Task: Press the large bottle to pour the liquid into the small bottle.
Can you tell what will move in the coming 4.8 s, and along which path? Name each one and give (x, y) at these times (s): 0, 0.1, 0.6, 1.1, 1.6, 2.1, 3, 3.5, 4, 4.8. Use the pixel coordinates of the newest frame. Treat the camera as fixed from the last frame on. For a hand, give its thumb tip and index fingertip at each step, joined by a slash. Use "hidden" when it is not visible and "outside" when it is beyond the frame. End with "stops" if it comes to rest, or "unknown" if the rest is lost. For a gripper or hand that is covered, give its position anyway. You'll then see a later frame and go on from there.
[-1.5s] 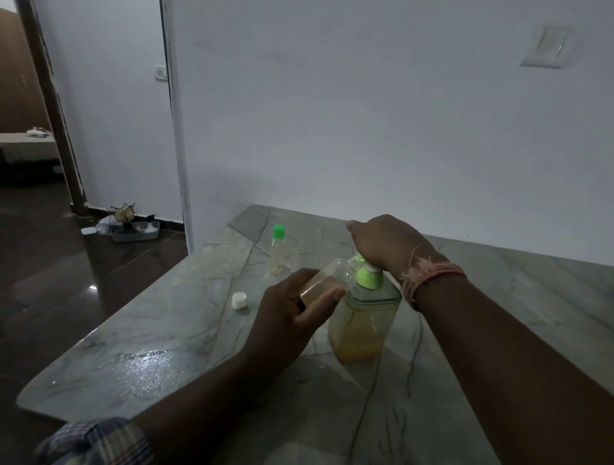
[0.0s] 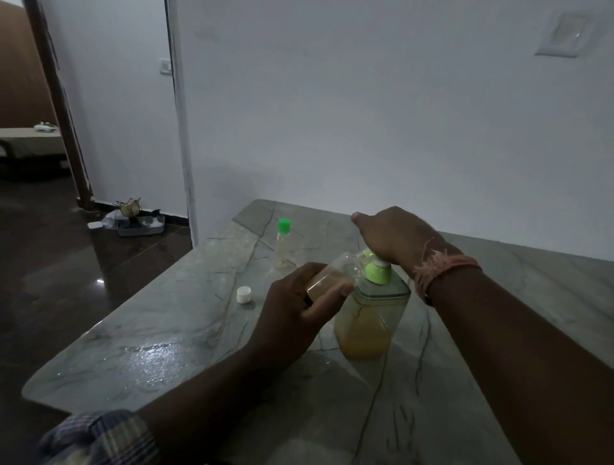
right hand: (358, 214)/(369, 233) (366, 212)/(367, 228) (369, 217)/(368, 230) (367, 212)/(362, 227) (364, 211)/(363, 233) (359, 212)/(372, 236) (365, 219)/(362, 230) (356, 219)/(371, 243) (367, 215)/(367, 230) (375, 216)/(374, 232)

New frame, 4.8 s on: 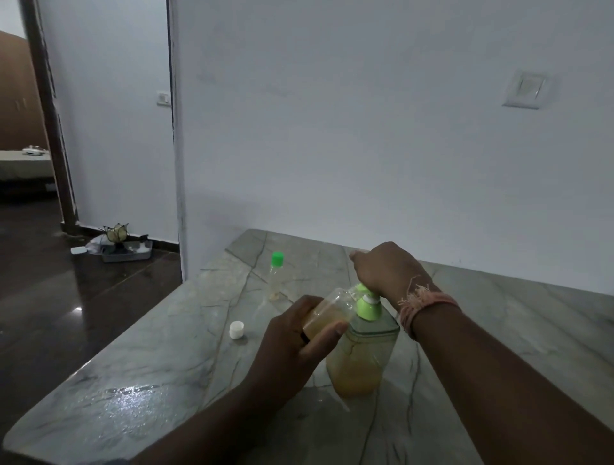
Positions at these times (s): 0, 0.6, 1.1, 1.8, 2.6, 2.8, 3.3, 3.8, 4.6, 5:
right hand: (365, 254)/(364, 268) (354, 256)/(366, 275) (354, 251)/(367, 273) (346, 254)/(364, 271) (359, 261)/(361, 279) (347, 253)/(361, 273) (347, 251)/(364, 268) (345, 246)/(363, 268) (360, 262)/(360, 272) (356, 252)/(362, 273)

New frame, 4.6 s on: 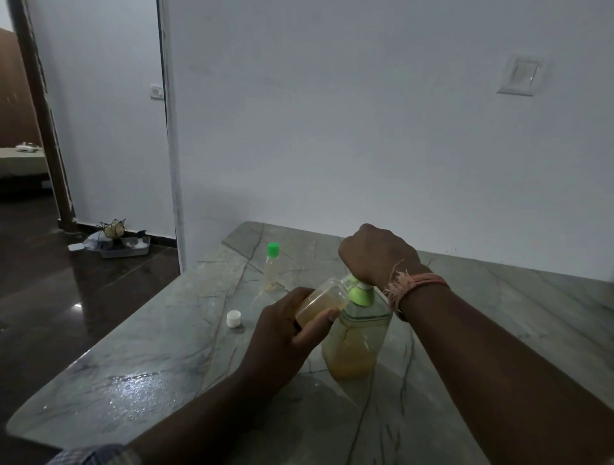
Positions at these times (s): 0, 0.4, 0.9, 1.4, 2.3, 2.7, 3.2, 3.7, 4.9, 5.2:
right hand: (353, 250)/(353, 260) (349, 240)/(355, 261) (352, 235)/(358, 256) (344, 232)/(358, 256) (341, 227)/(358, 253) (337, 230)/(358, 253) (339, 229)/(357, 253) (340, 227)/(358, 251) (342, 233)/(359, 256) (338, 237)/(355, 254)

